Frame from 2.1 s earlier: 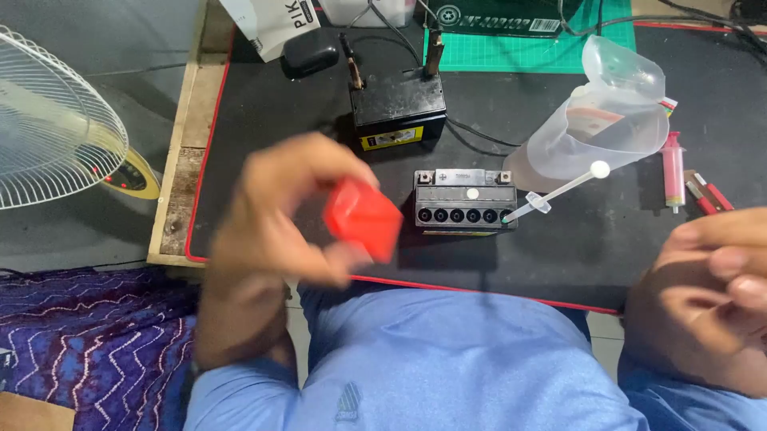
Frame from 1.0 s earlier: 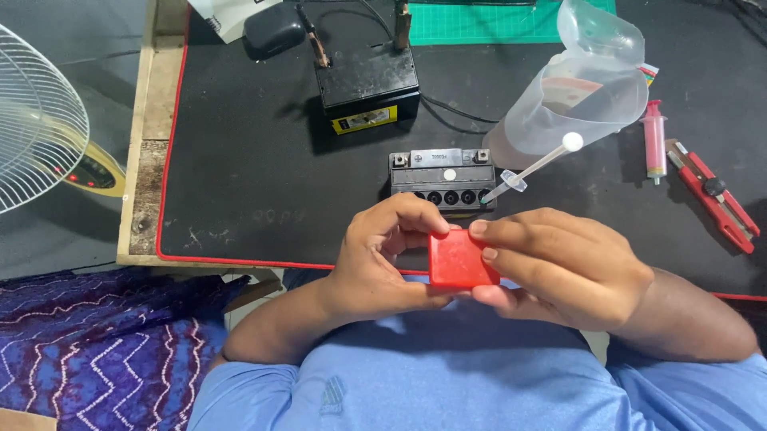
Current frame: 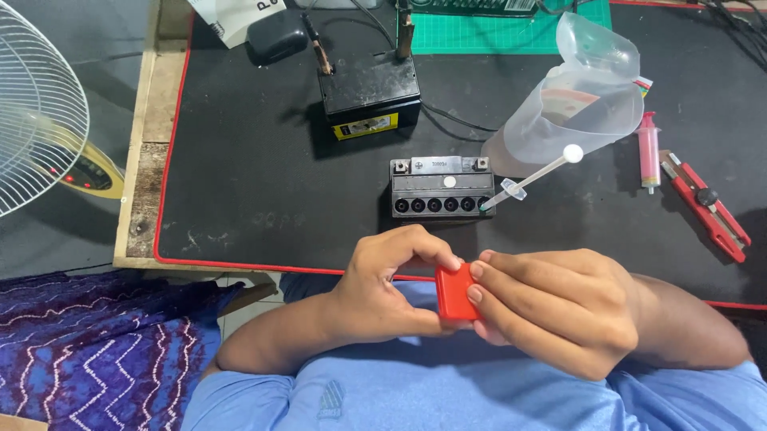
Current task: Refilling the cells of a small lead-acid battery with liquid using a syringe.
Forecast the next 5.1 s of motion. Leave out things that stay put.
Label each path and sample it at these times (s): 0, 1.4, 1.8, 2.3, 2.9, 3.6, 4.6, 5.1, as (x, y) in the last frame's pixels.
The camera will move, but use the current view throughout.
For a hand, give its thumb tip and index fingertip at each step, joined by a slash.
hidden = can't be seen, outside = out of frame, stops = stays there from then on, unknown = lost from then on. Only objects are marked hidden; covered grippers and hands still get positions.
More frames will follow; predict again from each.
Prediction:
small red plastic box: (457, 293) (487, 280) outside (708, 49) stops
clear syringe with white plunger and green needle hub: (513, 189) (513, 189) (513, 189) (513, 189) (513, 189) (526, 185) (728, 80) (721, 84)
left hand: (470, 325)/(452, 266) (452, 335)/(440, 248) (443, 291)/(431, 252) (479, 202)/(464, 188) (447, 185)/(466, 174) stops
right hand: (477, 319)/(479, 290) (517, 301)/(512, 277) outside (707, 88)/(752, 38) (579, 204)/(608, 178) (516, 187)/(530, 168) outside/(765, 41) (756, 71)/(712, 77)

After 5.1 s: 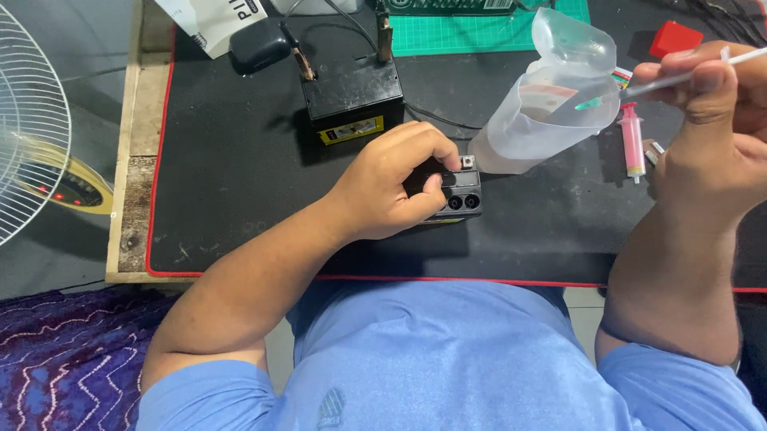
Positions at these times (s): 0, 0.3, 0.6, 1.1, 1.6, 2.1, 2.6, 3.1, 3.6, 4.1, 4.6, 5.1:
clear syringe with white plunger and green needle hub: (689, 75) (684, 77) (700, 137) (540, 179) (484, 189) (511, 179) (518, 171) (505, 175) (493, 181) stops
left hand: (432, 180)/(450, 172) (435, 181)/(449, 173) (425, 170)/(448, 170) (433, 171)/(450, 172) (430, 177)/(450, 176) (439, 175)/(450, 177) (442, 175)/(453, 178) (439, 168)/(450, 171) (442, 170)/(450, 169) (474, 200)/(485, 180) (482, 197)/(481, 192) (483, 198)/(488, 175)
right hand: (720, 61)/(681, 69) (721, 59)/(681, 67) outside/(722, 118) (547, 176)/(587, 162) (496, 187)/(502, 178) (515, 175)/(541, 163) (517, 165)/(556, 154) (505, 170)/(535, 159) (492, 178)/(512, 163) (488, 189)/(504, 168) (506, 182)/(505, 168) (519, 168)/(518, 168)

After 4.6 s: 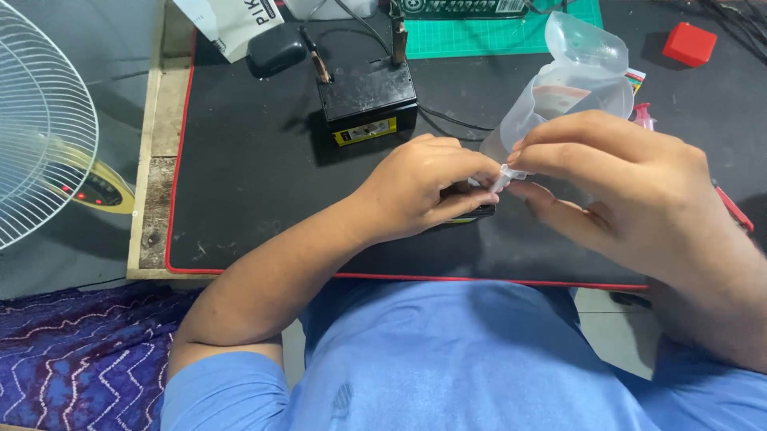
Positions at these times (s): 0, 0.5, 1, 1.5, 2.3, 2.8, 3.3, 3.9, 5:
clear syringe with white plunger and green needle hub: (503, 178) (505, 177) (494, 182) (504, 173) (506, 172) (506, 172) (503, 172) (501, 175) (632, 77)
left hand: (492, 197)/(491, 191) (493, 198)/(499, 174) (488, 199)/(493, 163) (490, 199)/(491, 169) (488, 200)/(493, 167) (460, 195)/(489, 155) (456, 189)/(485, 155) (455, 188)/(486, 155) (455, 187)/(490, 150)
right hand: (516, 181)/(516, 167) (529, 166)/(528, 167) (512, 178)/(512, 167) (550, 164)/(538, 153) (551, 157)/(557, 115) (525, 179)/(503, 104) (520, 192)/(479, 122) (527, 179)/(489, 121) (655, 77)/(656, 61)

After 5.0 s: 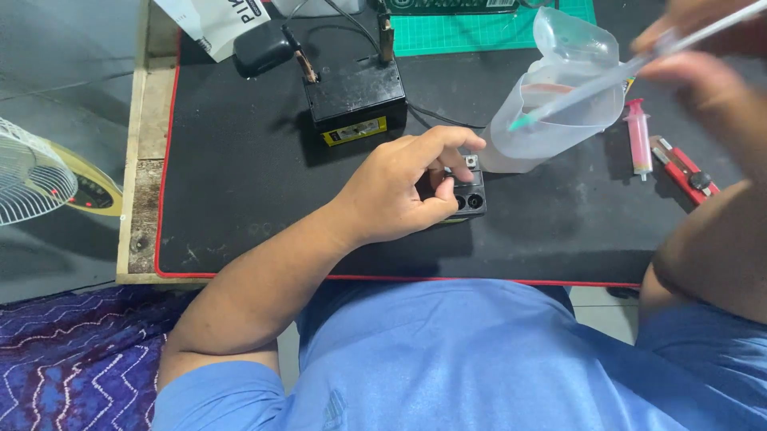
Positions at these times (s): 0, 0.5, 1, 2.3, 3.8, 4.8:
clear syringe with white plunger and green needle hub: (623, 72) (650, 28) outside outside outside (708, 33)
left hand: (444, 188)/(477, 151) (449, 188)/(480, 150) (433, 173)/(468, 132) (456, 177)/(482, 140) (437, 182)/(465, 149) (441, 177)/(477, 137)

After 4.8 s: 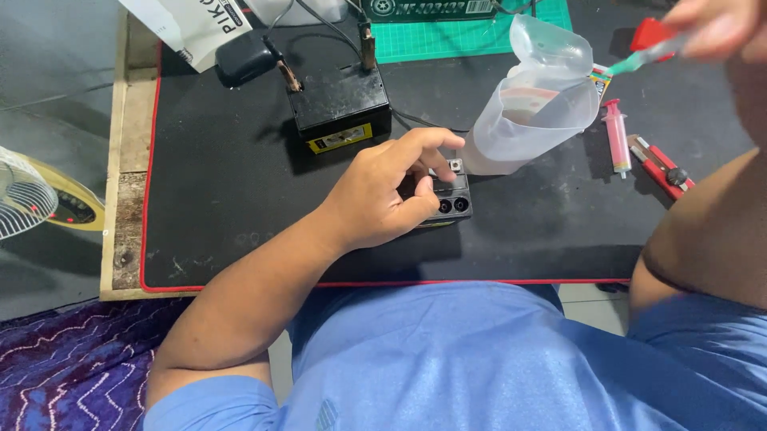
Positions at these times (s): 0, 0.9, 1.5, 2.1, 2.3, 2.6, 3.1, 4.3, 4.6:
clear syringe with white plunger and green needle hub: (671, 46) (487, 189) (473, 194) (478, 193) (478, 194) (474, 195) (480, 190) stops
left hand: (423, 188)/(457, 148) (423, 190)/(454, 158) (424, 189)/(455, 173) (459, 212)/(455, 207) (460, 210)/(462, 203) (461, 210)/(467, 208) (463, 213)/(466, 208) (461, 211)/(468, 197) (462, 214)/(472, 184)
right hand: outside/(718, 94) (512, 187)/(475, 190) (482, 200)/(470, 189) (481, 214)/(475, 198) (488, 195)/(482, 189) (489, 189)/(482, 180) (500, 186)/(499, 166) (522, 196)/(490, 104) (512, 206)/(464, 125)

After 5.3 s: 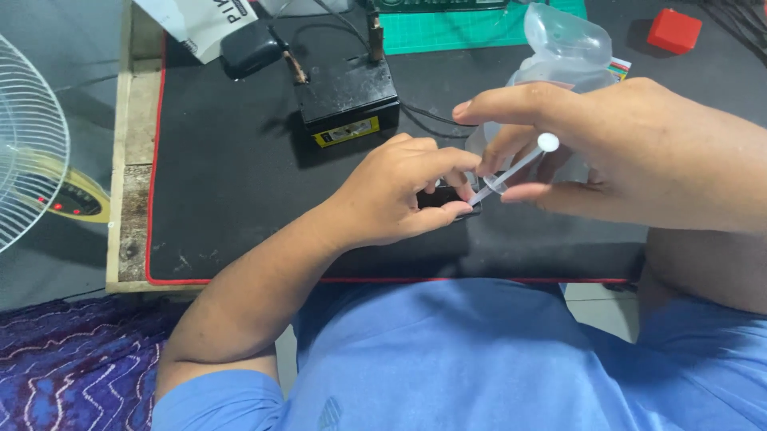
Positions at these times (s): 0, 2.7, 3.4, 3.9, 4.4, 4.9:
clear syringe with white plunger and green needle hub: (494, 183) hidden (485, 160) (469, 185) stops
left hand: (468, 211)/(481, 177) (416, 162)/(439, 149) (416, 162)/(440, 152) (415, 161)/(440, 153) (423, 188)/(450, 172) (458, 214)/(457, 197)

